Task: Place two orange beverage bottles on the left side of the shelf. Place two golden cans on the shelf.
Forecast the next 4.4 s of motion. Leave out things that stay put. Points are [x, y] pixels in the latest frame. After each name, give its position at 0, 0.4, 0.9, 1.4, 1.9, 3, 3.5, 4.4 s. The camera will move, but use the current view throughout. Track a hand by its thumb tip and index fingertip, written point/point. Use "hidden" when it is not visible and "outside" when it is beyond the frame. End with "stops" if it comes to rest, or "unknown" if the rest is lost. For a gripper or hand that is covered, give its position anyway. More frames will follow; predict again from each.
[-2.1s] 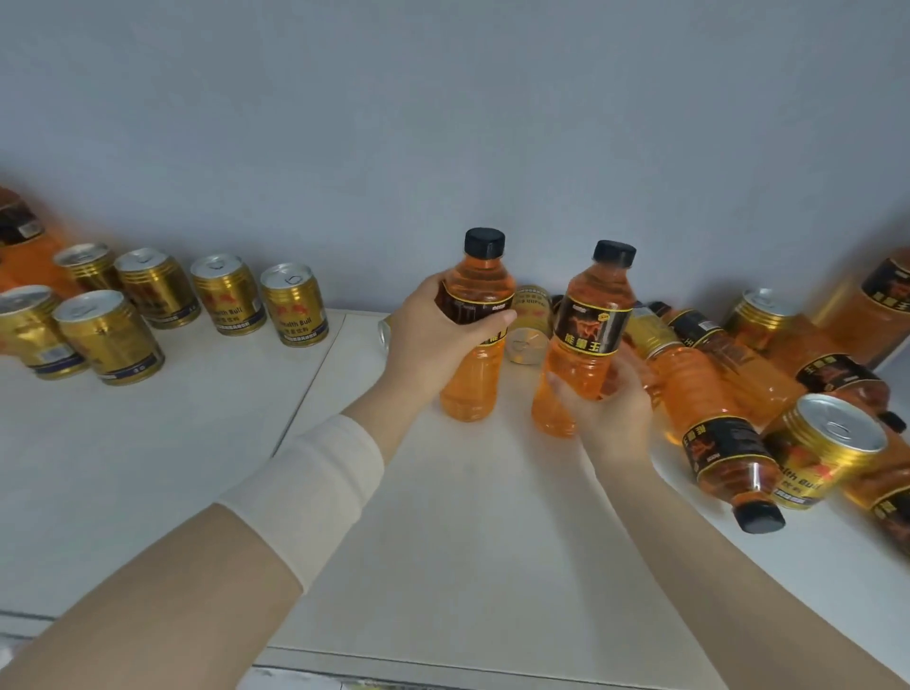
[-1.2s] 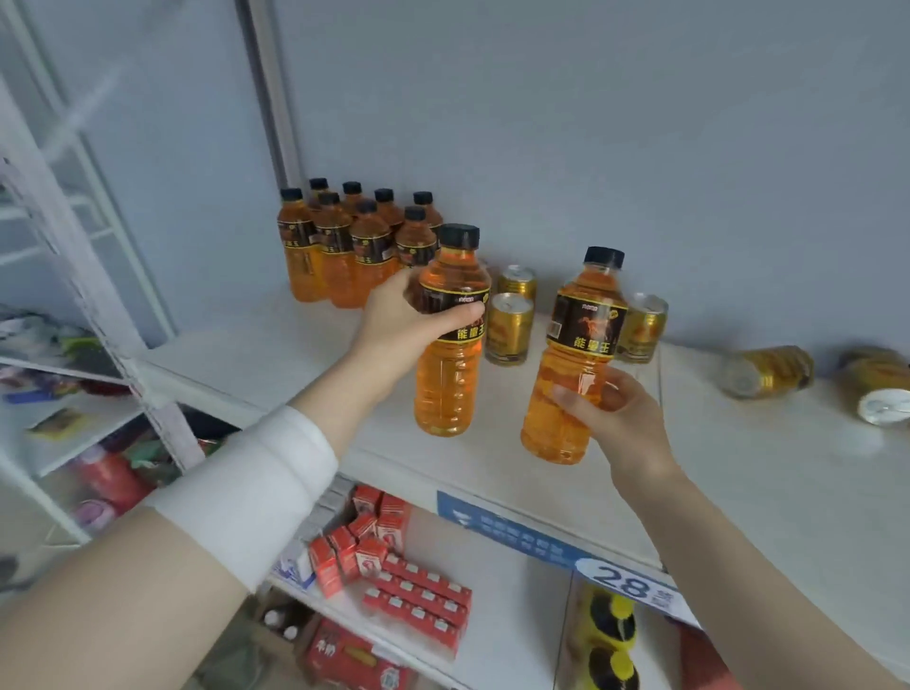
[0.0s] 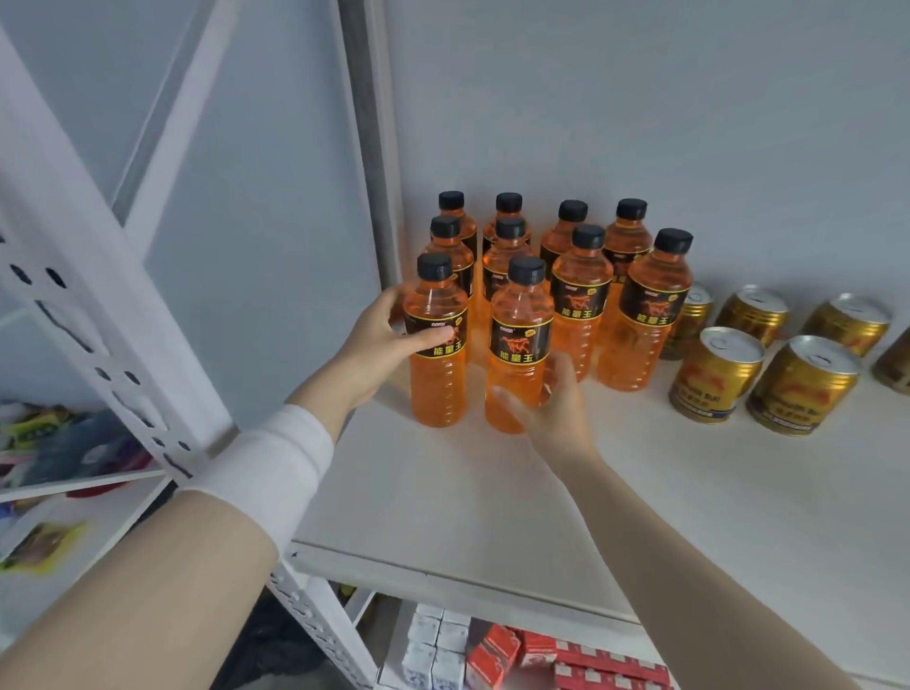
orange drink bottle with black cap: [437, 346] [434, 339] [468, 333] hidden hidden hidden hidden hidden
orange drink bottle with black cap: [518, 349] [519, 343] [516, 372] stops
left hand: [454, 328]/[430, 288] [452, 320]/[429, 285] [692, 268]/[676, 168] outside outside outside outside outside/[906, 369]
right hand: [490, 385]/[534, 339] [486, 383]/[536, 338] [789, 363]/[845, 287] outside outside outside outside outside

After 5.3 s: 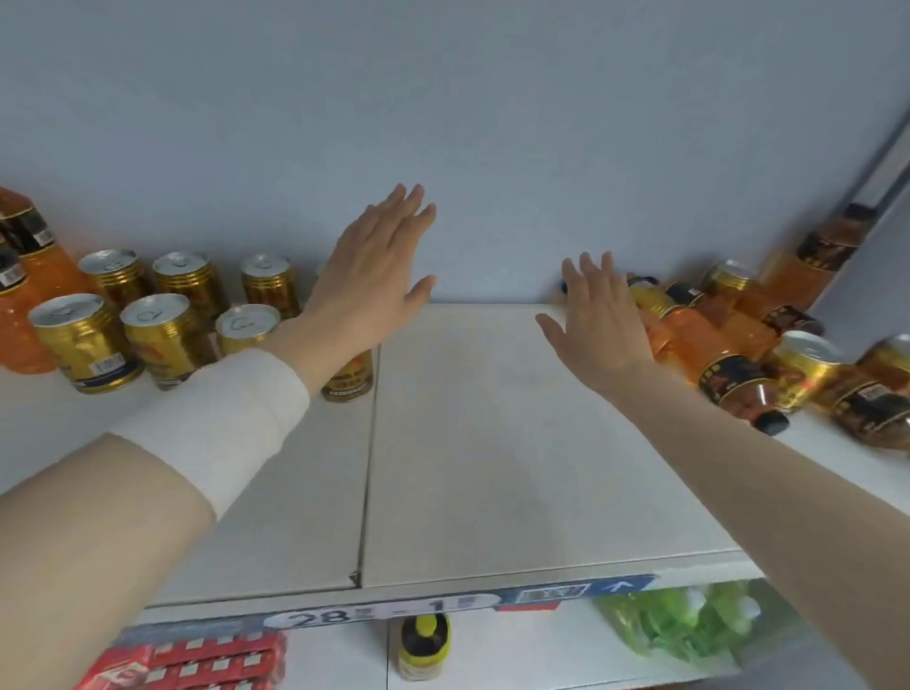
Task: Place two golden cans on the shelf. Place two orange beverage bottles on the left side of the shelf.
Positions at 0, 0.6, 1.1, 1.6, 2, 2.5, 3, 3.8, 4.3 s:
orange drink bottle with black cap: [653, 331] [653, 331] [616, 328] [618, 312] [632, 321] [642, 331] [644, 330] [130, 411] outside
orange drink bottle with black cap: [719, 368] [719, 368] [708, 362] [720, 320] [695, 312] [676, 311] [681, 309] [373, 329] outside
left hand: [434, 267]/[428, 191] [679, 318]/[619, 300] [632, 299]/[577, 307] [645, 323]/[598, 272] [651, 344]/[616, 276] [676, 355]/[631, 293] [673, 325]/[617, 292] [184, 359]/[117, 303] outside
right hand: [543, 307]/[573, 252] [742, 373]/[776, 327] [740, 430]/[767, 377] [732, 285]/[726, 266] [703, 272]/[701, 252] [639, 345]/[695, 325] [649, 340]/[686, 322] [341, 400]/[364, 349] outside

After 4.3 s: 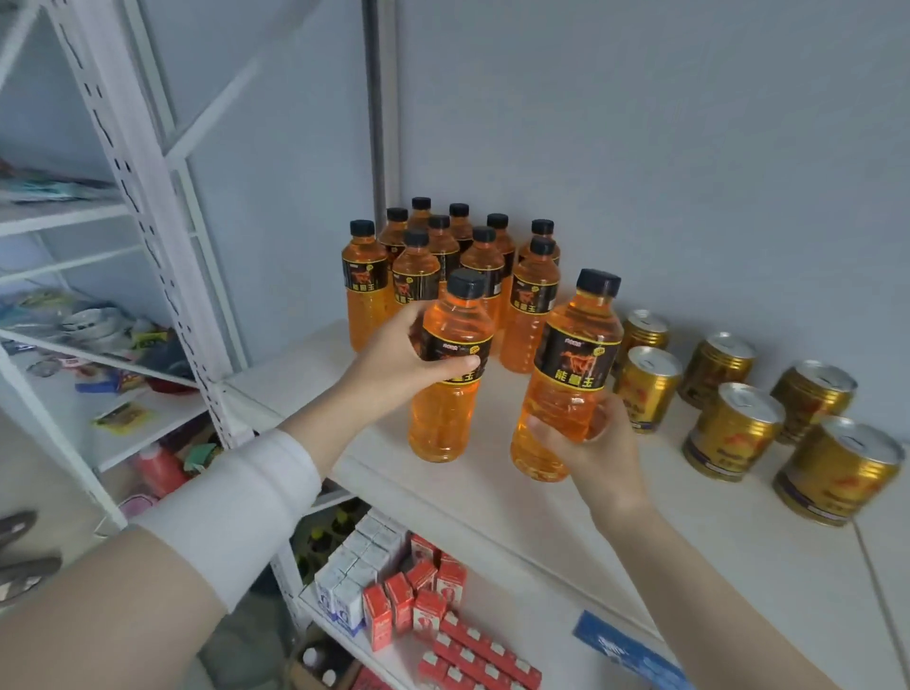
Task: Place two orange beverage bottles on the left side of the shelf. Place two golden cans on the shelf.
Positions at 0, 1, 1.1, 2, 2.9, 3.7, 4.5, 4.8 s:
orange drink bottle with black cap: [451, 368] [471, 321] [469, 318] stops
orange drink bottle with black cap: [567, 378] [536, 343] [535, 340] [523, 327] stops
golden drink can: outside outside outside outside outside outside [708, 481] [569, 435]
golden drink can: outside outside outside outside outside hidden outside [709, 469]
left hand: [482, 361]/[457, 305] [485, 311]/[493, 253] [480, 309]/[491, 250] outside outside outside [759, 498]/[696, 406] [597, 451]/[566, 384]
right hand: [529, 422]/[575, 386] [498, 386]/[548, 365] [498, 382]/[548, 362] outside unknown

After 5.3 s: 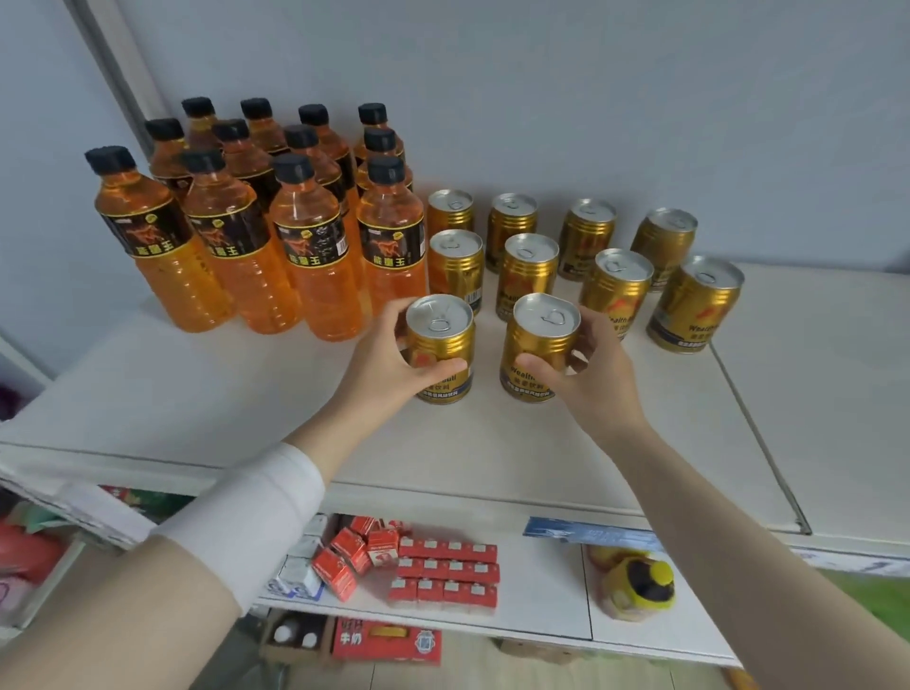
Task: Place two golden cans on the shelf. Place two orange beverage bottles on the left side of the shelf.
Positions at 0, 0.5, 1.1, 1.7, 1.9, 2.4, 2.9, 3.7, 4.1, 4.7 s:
left hand: [465, 364]/[432, 301] [717, 255]/[685, 175] outside outside outside outside outside outside outside outside
right hand: [516, 358]/[559, 306] [818, 272]/[882, 199] outside outside outside outside outside outside outside outside

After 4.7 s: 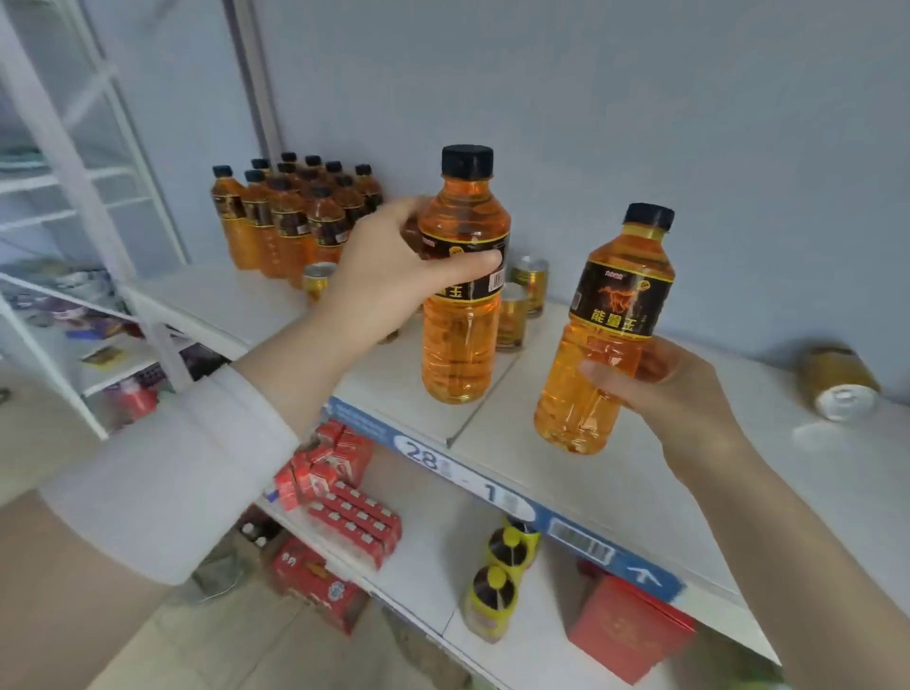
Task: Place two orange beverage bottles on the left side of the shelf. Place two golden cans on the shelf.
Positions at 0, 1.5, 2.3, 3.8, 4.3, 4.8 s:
orange drink bottle with black cap: [462, 279] [179, 228] stops
orange drink bottle with black cap: [606, 331] [226, 242] [217, 234] stops
golden drink can: [839, 383] [839, 383] [839, 383] [826, 395] [858, 356] [674, 364]
golden drink can: outside outside outside outside outside [808, 341]
left hand: [498, 258]/[471, 213] [180, 219]/[188, 197] [237, 154]/[232, 92] [808, 391]/[883, 381] [878, 377]/[867, 327] [714, 370]/[666, 332]
right hand: [575, 363]/[601, 339] [205, 261]/[248, 244] [298, 221]/[335, 178] outside outside [802, 323]/[832, 294]

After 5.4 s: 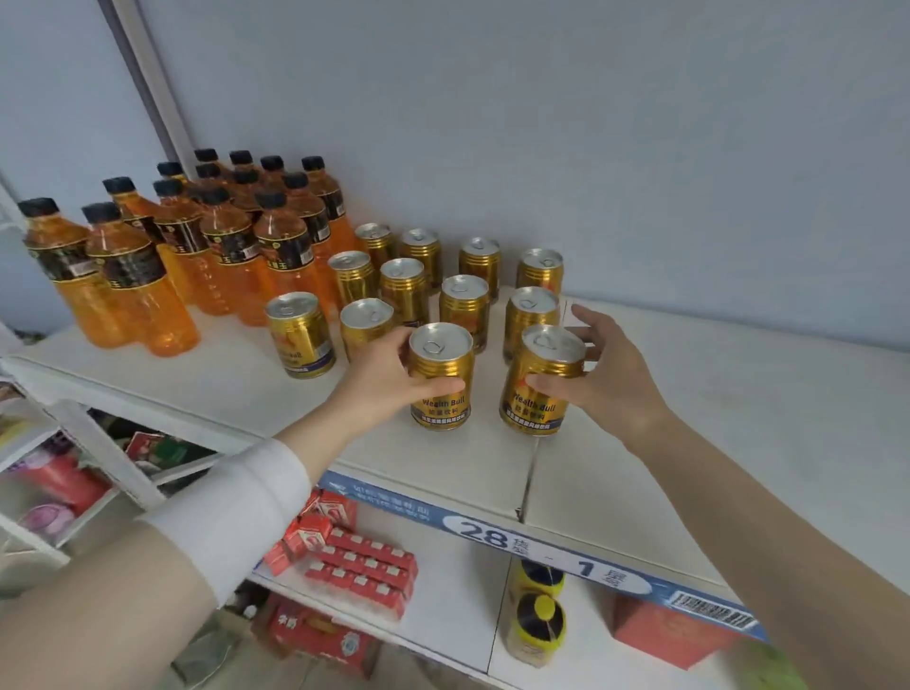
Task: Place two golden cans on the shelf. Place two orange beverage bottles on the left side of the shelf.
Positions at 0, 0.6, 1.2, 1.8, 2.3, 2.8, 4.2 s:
golden drink can: [441, 376] [433, 373] [453, 354] hidden hidden hidden hidden
golden drink can: [542, 380] [471, 368] [669, 456] stops
orange drink bottle with black cap: outside outside outside outside outside outside [601, 336]
orange drink bottle with black cap: outside outside outside outside outside outside [804, 212]
left hand: [467, 386]/[439, 338] [451, 387]/[434, 331] [682, 333]/[675, 241] outside outside outside [664, 294]/[582, 236]
right hand: [526, 378]/[563, 304] [497, 397]/[544, 329] [805, 352]/[854, 281] outside outside outside [780, 181]/[827, 159]

